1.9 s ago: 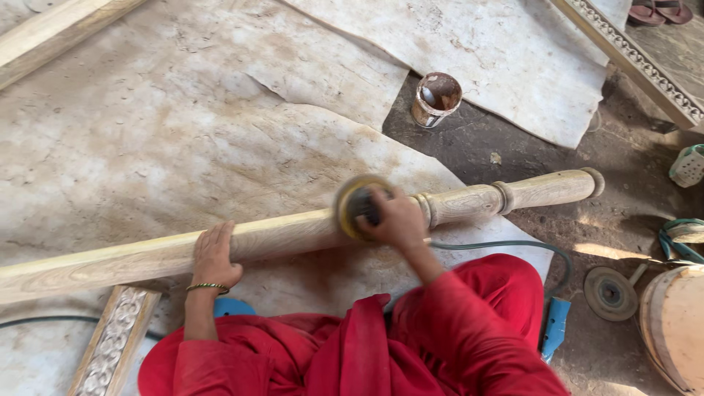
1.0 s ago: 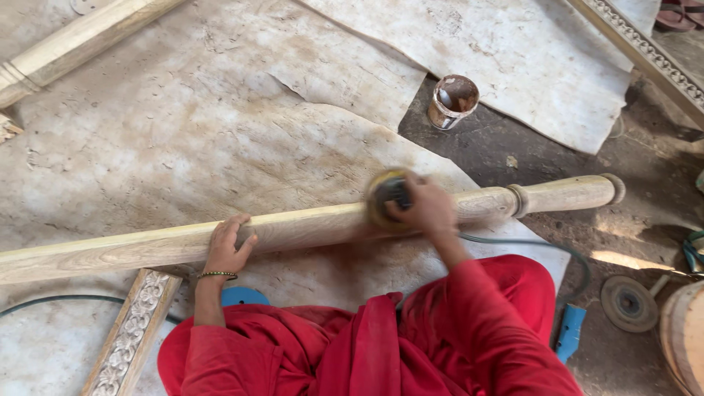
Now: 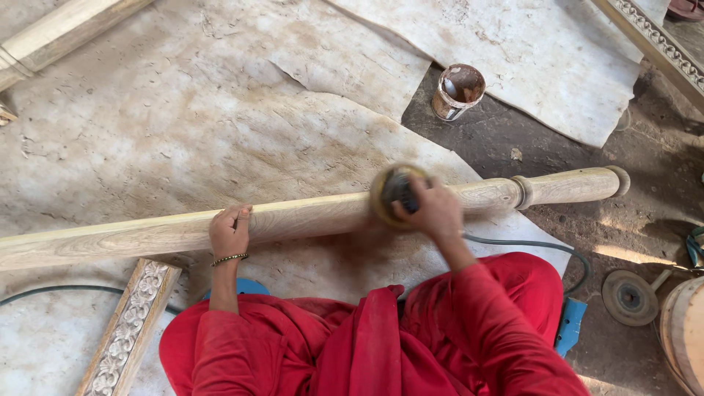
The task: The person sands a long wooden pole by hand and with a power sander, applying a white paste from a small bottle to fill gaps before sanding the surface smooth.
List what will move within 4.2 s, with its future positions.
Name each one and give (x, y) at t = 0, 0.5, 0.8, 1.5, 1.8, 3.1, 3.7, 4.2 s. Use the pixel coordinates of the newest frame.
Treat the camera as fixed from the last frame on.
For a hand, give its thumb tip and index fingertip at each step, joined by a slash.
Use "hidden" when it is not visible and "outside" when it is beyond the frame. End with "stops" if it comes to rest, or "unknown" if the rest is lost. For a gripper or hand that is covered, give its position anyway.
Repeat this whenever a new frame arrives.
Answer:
black and yellow power sander: (400, 196) (349, 196) (408, 192) (387, 196) (379, 199) (364, 203) (333, 202) (389, 197)
left hand: (245, 208)/(249, 207) (241, 206)/(248, 201) (239, 210)/(246, 203) (240, 209)/(246, 203) (241, 206)/(246, 199) (258, 204)/(250, 190) (250, 202)/(244, 186) (247, 208)/(241, 192)
right hand: (393, 205)/(406, 174) (341, 208)/(350, 176) (398, 202)/(416, 171) (382, 211)/(395, 179) (371, 215)/(383, 185) (359, 216)/(376, 185) (329, 214)/(338, 180) (381, 208)/(399, 176)

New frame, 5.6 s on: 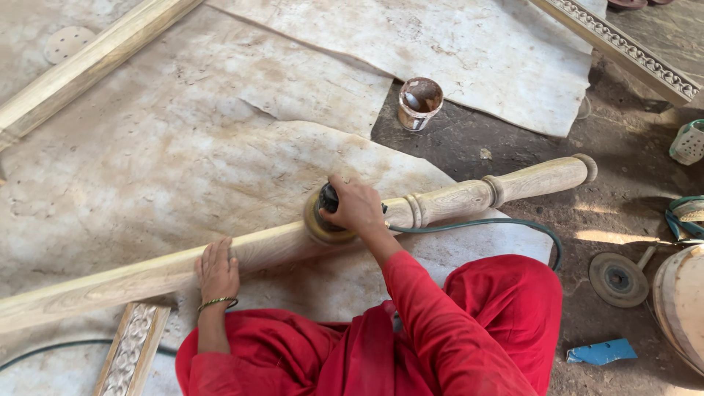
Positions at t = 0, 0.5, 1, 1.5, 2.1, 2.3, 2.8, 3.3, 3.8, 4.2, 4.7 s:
long turned wooden pole: (273, 244) (293, 250) stops
black and yellow power sander: (331, 211) (356, 213) (364, 214) (369, 212) (368, 217) (367, 221) (365, 239) (315, 213) (238, 242) (316, 216) (197, 253)
left hand: (235, 261)/(227, 238) (333, 197)/(332, 181) (394, 164)/(380, 178) (398, 167)/(390, 177) (402, 171)/(393, 181) (405, 186)/(396, 194) (408, 222)/(399, 215) (323, 176)/(328, 178) (223, 212)/(233, 204) (329, 186)/(332, 182) (185, 222)/(194, 214)
right hand: (323, 212)/(333, 179) (349, 210)/(357, 182) (370, 211)/(370, 195) (379, 206)/(384, 188) (381, 211)/(389, 187) (382, 225)/(390, 200) (379, 254)/(387, 237) (309, 215)/(317, 203) (225, 238)/(235, 225) (317, 224)/(329, 207) (184, 251)/(194, 243)

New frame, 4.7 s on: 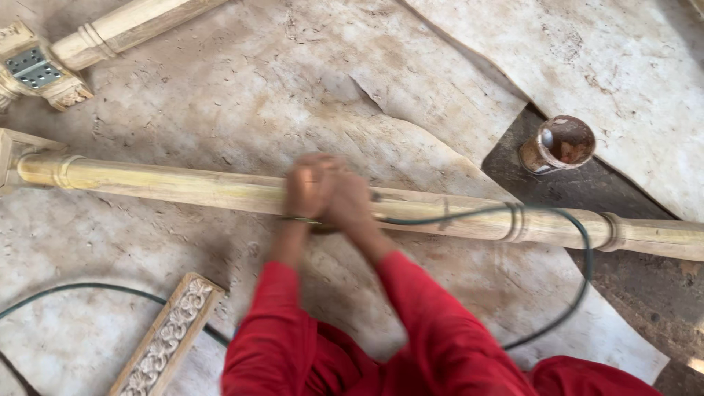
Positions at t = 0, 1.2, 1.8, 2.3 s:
black and yellow power sander: (327, 201) (379, 208) (448, 278) (480, 308)
left hand: (328, 168)/(337, 161) (385, 178)/(388, 174) (394, 208)/(387, 178) (409, 223)/(394, 182)
right hand: (314, 194)/(325, 189) (367, 210)/(381, 197) (452, 290)/(459, 254) (499, 336)/(492, 285)

